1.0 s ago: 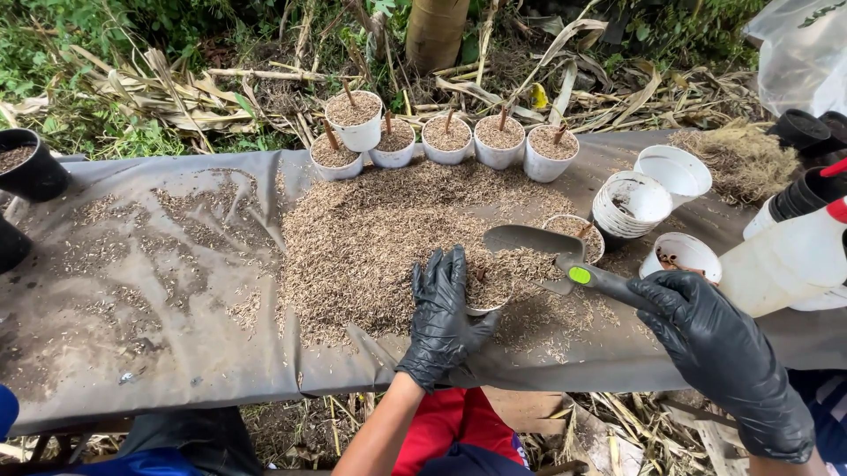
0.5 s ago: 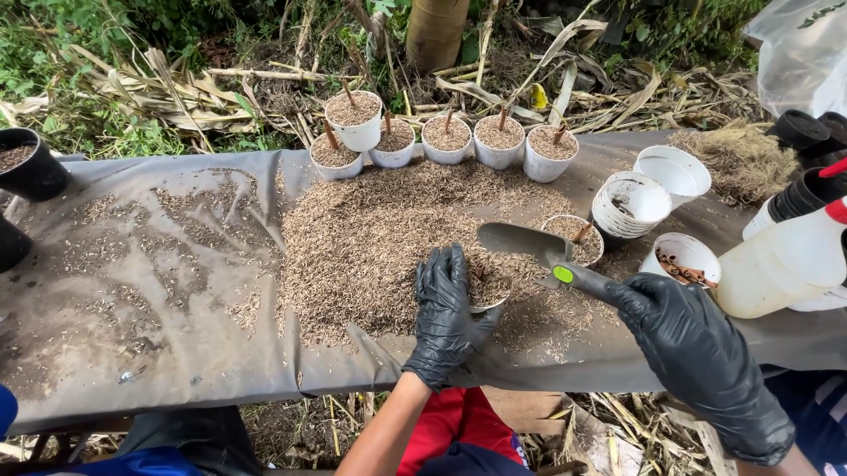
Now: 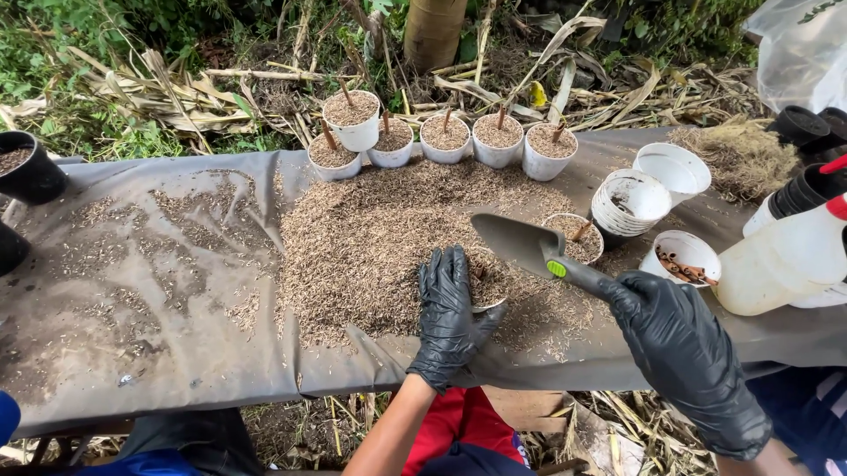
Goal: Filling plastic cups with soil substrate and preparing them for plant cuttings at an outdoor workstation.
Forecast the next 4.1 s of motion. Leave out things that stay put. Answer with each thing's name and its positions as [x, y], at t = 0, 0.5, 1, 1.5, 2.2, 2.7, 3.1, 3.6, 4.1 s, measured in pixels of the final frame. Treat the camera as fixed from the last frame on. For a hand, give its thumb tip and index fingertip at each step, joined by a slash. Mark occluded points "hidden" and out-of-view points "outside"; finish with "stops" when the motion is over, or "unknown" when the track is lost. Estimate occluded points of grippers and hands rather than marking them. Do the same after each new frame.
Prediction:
garden trowel with black and green handle: [544, 254] [517, 264] [517, 255] [524, 261] [524, 251] stops
left hand: [505, 301]/[459, 251] [505, 307]/[455, 250] [505, 310]/[461, 249] [509, 313]/[461, 256] [507, 314]/[467, 259] [502, 317]/[466, 257] [500, 321]/[470, 264] [499, 331]/[468, 265] [487, 312]/[462, 262]
right hand: [623, 309]/[625, 274] [558, 310]/[577, 292] [535, 296]/[540, 268] [524, 284]/[514, 254] [517, 296]/[508, 255] [519, 287]/[510, 245] [523, 284]/[512, 245] [514, 304]/[514, 250] [484, 340]/[490, 285]

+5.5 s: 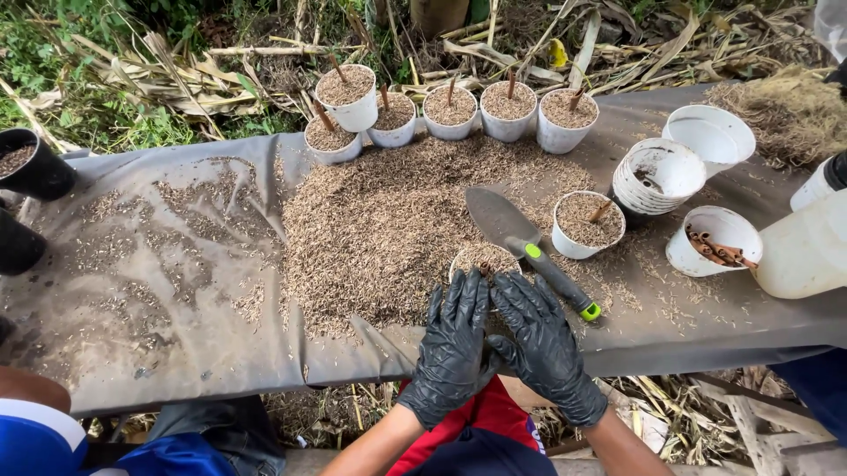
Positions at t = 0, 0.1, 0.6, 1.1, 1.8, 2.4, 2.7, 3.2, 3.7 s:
left hand: [504, 353]/[485, 282] [509, 352]/[487, 283] [504, 322]/[470, 246] [507, 315]/[488, 240] [500, 319]/[492, 245] [482, 287]/[487, 250] [492, 316]/[487, 249] [488, 303]/[485, 250] [503, 322]/[488, 248]
right hand: [491, 332]/[494, 290] [489, 335]/[493, 291] [501, 298]/[510, 243] [502, 307]/[500, 252] [500, 301]/[492, 252] [494, 306]/[497, 257] [496, 313]/[497, 256] [488, 311]/[490, 251] [492, 311]/[494, 246]

